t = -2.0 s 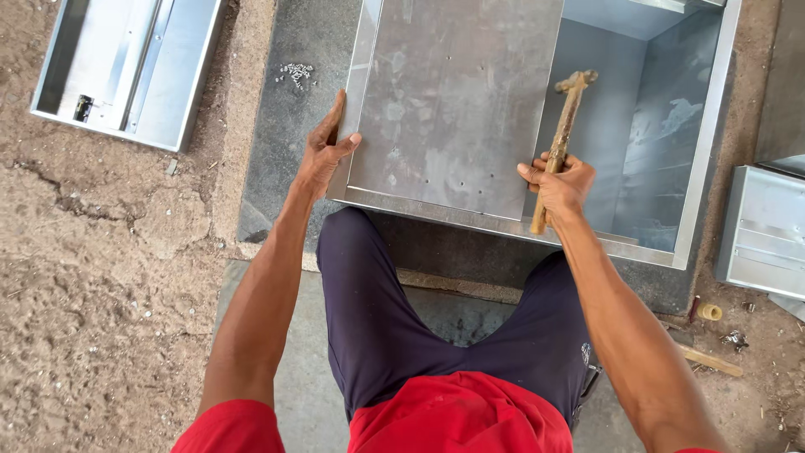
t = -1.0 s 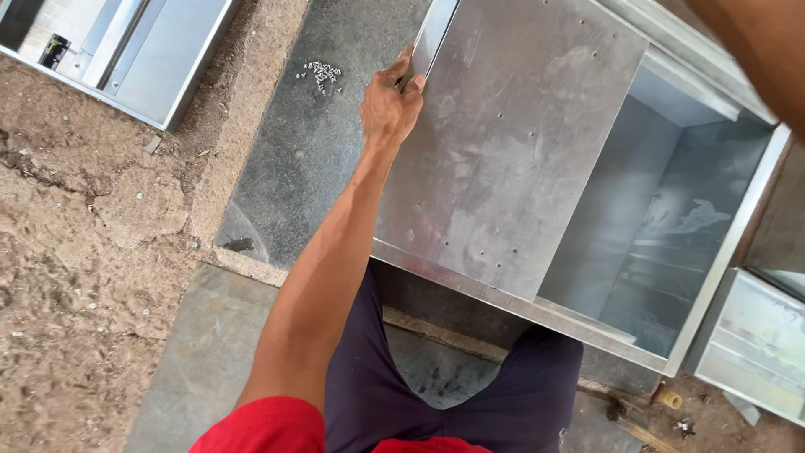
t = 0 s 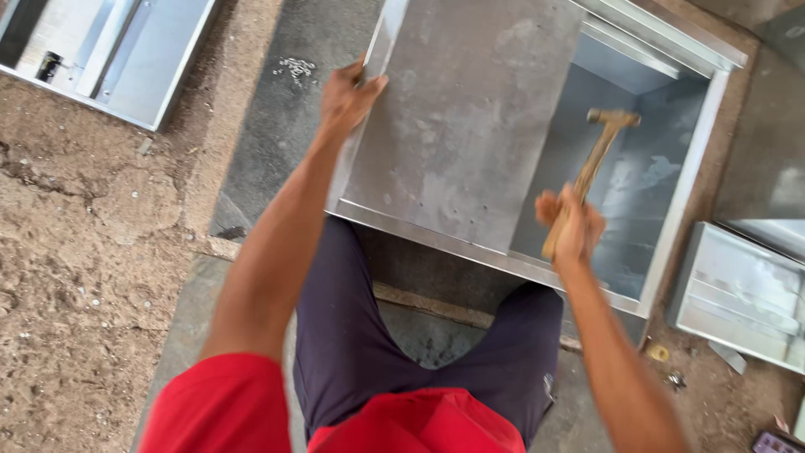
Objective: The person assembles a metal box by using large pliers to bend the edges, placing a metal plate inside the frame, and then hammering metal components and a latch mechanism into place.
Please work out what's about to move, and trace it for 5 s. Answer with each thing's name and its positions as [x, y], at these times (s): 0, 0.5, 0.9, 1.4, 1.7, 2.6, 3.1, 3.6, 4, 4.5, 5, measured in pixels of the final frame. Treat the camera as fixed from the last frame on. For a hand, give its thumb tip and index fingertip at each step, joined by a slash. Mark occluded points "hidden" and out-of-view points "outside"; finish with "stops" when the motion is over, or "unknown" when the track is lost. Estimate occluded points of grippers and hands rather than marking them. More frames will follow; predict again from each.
small hammer with thin wooden handle: [587, 176] [551, 392] hidden hidden hidden hidden hidden [533, 409] stops
large sheet-metal box: [528, 138] [534, 147] [534, 147] [528, 137] [512, 121] [540, 148] [519, 136] stops
metal door panel with sliding latch: [747, 296] [747, 296] [747, 296] [747, 296] [747, 296] [747, 296] [747, 296] [747, 296] [747, 296] [750, 319] outside
left hand: [382, 84]/[373, 61] [327, 187]/[322, 176] [340, 9]/outside outside [373, 8]/outside [357, 146]/[343, 122] [553, 324]/[567, 315] [454, 314]/[466, 301] [604, 349]/[617, 330] [553, 310]/[549, 301] outside
right hand: [562, 196]/[558, 205] [546, 403]/[546, 400] [599, 190]/[598, 190] outside outside [516, 166]/[528, 172] [593, 323]/[601, 311] [676, 289]/[708, 298] [710, 309]/[725, 313] [708, 313]/[734, 316] outside

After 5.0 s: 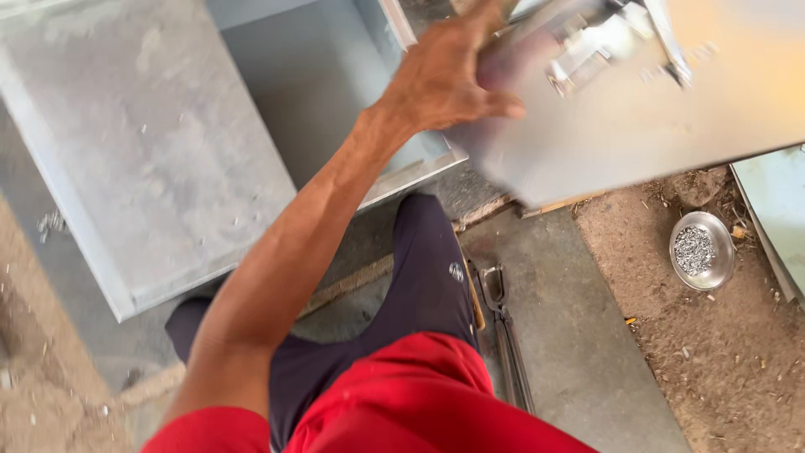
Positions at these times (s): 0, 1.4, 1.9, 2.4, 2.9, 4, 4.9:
metal door panel with sliding latch: [642, 94] [334, 96] [338, 106] [345, 121] stops
left hand: [512, 119]/[506, 11] [284, 99]/[243, 89] [279, 98]/[243, 90] [301, 198]/[295, 186] [286, 153]/[252, 144] [118, 286]/[90, 273] [166, 365]/[160, 363]
right hand: [662, 98]/[692, 85] [403, 70]/[404, 58] [468, 155]/[471, 155] [462, 269]/[456, 266] [449, 271]/[457, 260] [462, 297]/[477, 284] [544, 204]/[548, 195]

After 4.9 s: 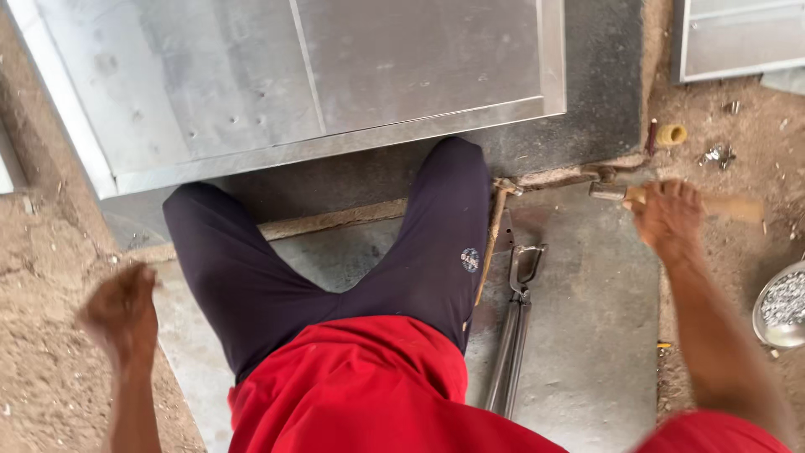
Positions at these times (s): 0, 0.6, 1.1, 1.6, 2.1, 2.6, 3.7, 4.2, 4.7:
large hammer with thick wooden handle: [679, 199] [522, 199] [523, 182] [355, 260] [178, 261] [201, 243] [195, 257] [323, 264] [440, 265]
left hand: [146, 269]/[140, 264] [17, 177]/[12, 169] [34, 245]/[32, 235] [34, 52]/[51, 54] [31, 55]/[21, 31] [49, 56]/[32, 33] [44, 56]/outside [51, 19]/outside [230, 10]/outside
right hand: [640, 198]/[652, 188] [499, 246]/[517, 238] [526, 163]/[515, 167] [322, 279]/[320, 260] [118, 269]/[126, 257] [140, 230]/[154, 220] [155, 273]/[172, 269] [276, 282]/[298, 247] [416, 279]/[430, 258]

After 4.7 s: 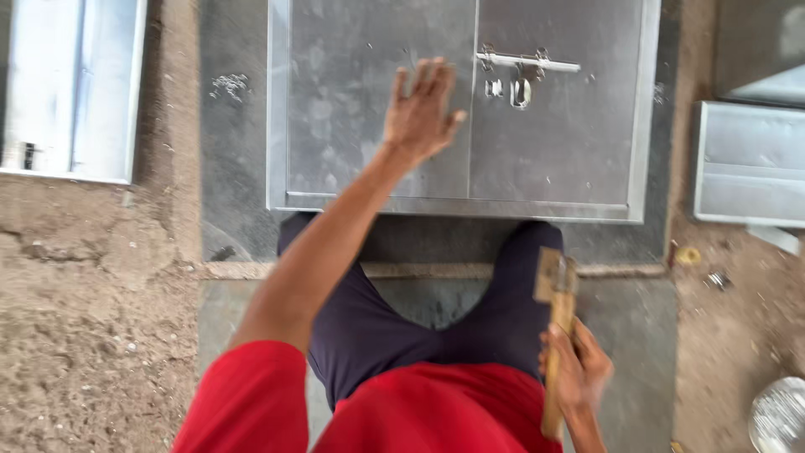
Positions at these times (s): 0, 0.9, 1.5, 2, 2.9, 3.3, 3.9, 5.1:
large hammer with thick wooden handle: [560, 337] [580, 321] [591, 312] [591, 312] [618, 364] [606, 284] [619, 285] [606, 350]
left hand: [460, 121]/[449, 76] [296, 126]/[293, 65] [296, 123]/[301, 56] [298, 125]/[302, 57] [498, 246]/[524, 208] [489, 242]/[515, 215] [495, 239]/[517, 212] [299, 170]/[301, 91]
right hand: [560, 342]/[564, 328] [481, 170]/[505, 133] [484, 123]/[516, 101] [539, 220]/[565, 188] [616, 362]/[616, 359] [606, 298]/[632, 269] [636, 289]/[651, 263] [466, 175]/[485, 133]

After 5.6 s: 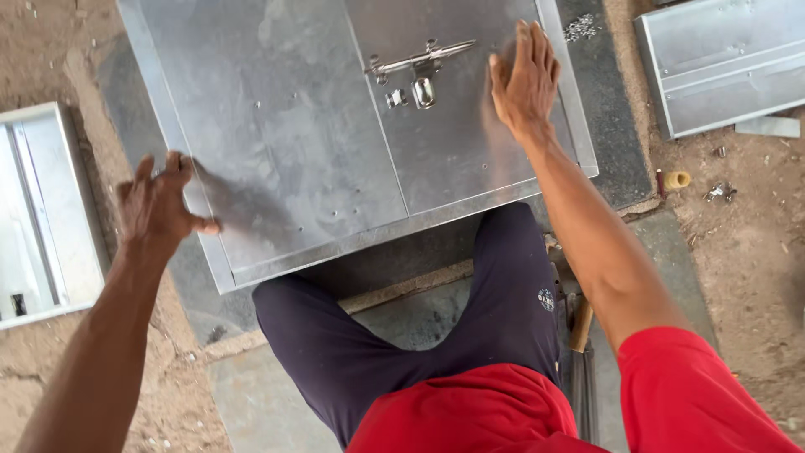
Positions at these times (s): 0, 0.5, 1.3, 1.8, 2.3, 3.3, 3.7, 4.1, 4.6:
large hammer with thick wooden handle: [582, 321] [582, 321] [582, 321] [606, 290] [598, 292] [588, 281] stops
small shiny latch bracket: hidden hidden hidden hidden hidden [728, 187] [685, 203] [567, 216] [553, 209]
short maroon pencil: [660, 182] [660, 182] [660, 182] [660, 182] [660, 182] [660, 182] [660, 182] [665, 176] [695, 208]
left hand: [215, 241]/[191, 170] [352, 110]/[324, 88] [436, 183]/[425, 154] [403, 188]/[370, 158] [466, 210]/[444, 177] [609, 239]/[597, 204] [608, 223]/[593, 200] [576, 234]/[579, 222] [557, 228]/[557, 229]
right hand: [495, 60]/[524, 26] [537, 24]/[555, 36] [594, 146]/[595, 159] [568, 307]/[569, 300] [605, 264]/[607, 257] [729, 186]/[734, 184] [673, 190]/[680, 184] [675, 189]/[680, 180] [679, 221]/[686, 213]

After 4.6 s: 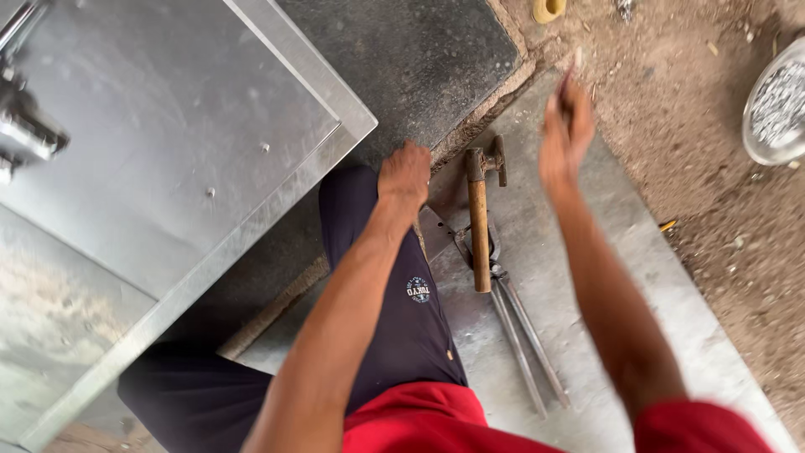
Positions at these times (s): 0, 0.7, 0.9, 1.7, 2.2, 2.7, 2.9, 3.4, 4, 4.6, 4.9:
small shiny latch bracket: [357, 191] [226, 269] outside outside outside outside outside stops
short maroon pencil: [567, 82] [428, 254] [148, 203] outside outside outside outside outside outside outside outside
left hand: [417, 167]/[420, 165] [214, 286]/[214, 269] outside outside outside outside outside outside stops
right hand: [554, 106]/[559, 90] [409, 244]/[406, 226] [136, 210]/[116, 179] outside outside outside outside outside outside outside outside

